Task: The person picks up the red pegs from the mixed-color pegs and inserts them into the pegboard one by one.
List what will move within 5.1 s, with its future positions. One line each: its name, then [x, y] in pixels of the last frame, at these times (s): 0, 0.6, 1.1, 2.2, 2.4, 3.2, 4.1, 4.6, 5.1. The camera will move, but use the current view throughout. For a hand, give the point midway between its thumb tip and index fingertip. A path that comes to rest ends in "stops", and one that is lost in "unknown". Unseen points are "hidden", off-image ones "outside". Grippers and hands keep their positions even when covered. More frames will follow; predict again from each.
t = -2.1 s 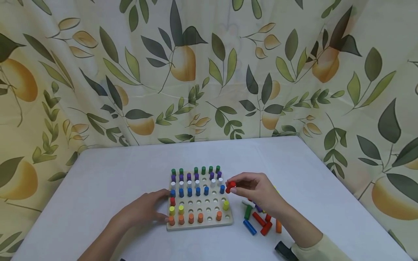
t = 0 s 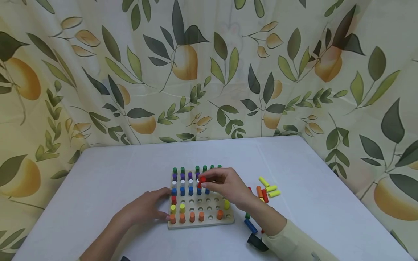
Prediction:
red wooden peg: [202, 182] [196, 185] [191, 192] [183, 198] stops
right hand: [209, 180] [202, 183] [197, 190] [189, 198] [190, 198] [190, 198] [191, 196] [191, 190] [205, 186]

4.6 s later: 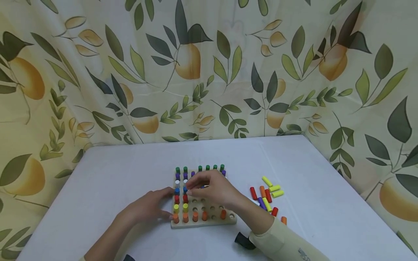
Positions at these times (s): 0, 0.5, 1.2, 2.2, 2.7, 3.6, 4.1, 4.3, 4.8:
right hand: [195, 189] [208, 186] [237, 187] [271, 189] [280, 196] [280, 208] [281, 212] [281, 213] [282, 204]

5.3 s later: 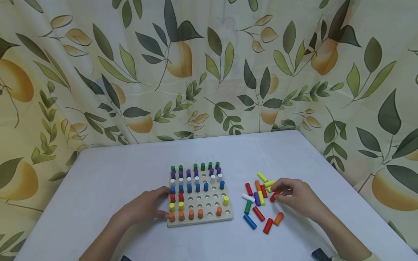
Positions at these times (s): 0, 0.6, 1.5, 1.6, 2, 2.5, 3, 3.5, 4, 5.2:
red wooden peg: [274, 196] [269, 199] [269, 200] [269, 200] [269, 198] [268, 199] [267, 198] [267, 196] [266, 191] [260, 188]
right hand: [279, 194] [272, 199] [271, 202] [270, 201] [270, 200] [269, 196] [269, 198] [269, 196] [269, 191] [262, 187]

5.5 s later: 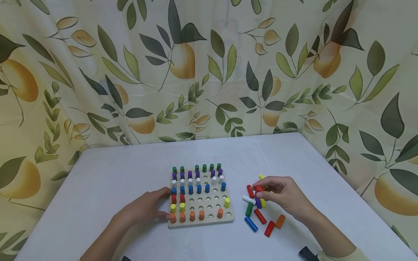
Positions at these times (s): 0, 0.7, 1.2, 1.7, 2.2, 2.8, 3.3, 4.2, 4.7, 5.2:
red wooden peg: [258, 190] [254, 184] [248, 184] [247, 184] [243, 186] [238, 186] [231, 185] [219, 187] [216, 187] [210, 185]
right hand: [262, 189] [257, 184] [252, 182] [251, 182] [248, 183] [243, 183] [236, 182] [224, 184] [221, 185] [215, 184]

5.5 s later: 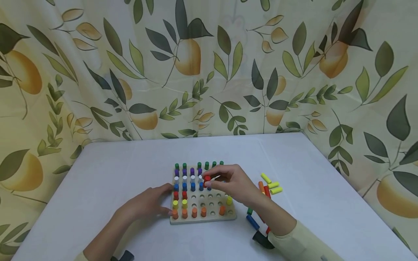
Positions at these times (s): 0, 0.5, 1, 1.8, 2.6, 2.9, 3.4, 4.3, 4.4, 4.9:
red wooden peg: [206, 181] [199, 181] [195, 184] [194, 187] [194, 186] [195, 187] [195, 191] stops
right hand: [212, 180] [204, 180] [200, 183] [199, 185] [201, 186] [201, 187] [201, 192] stops

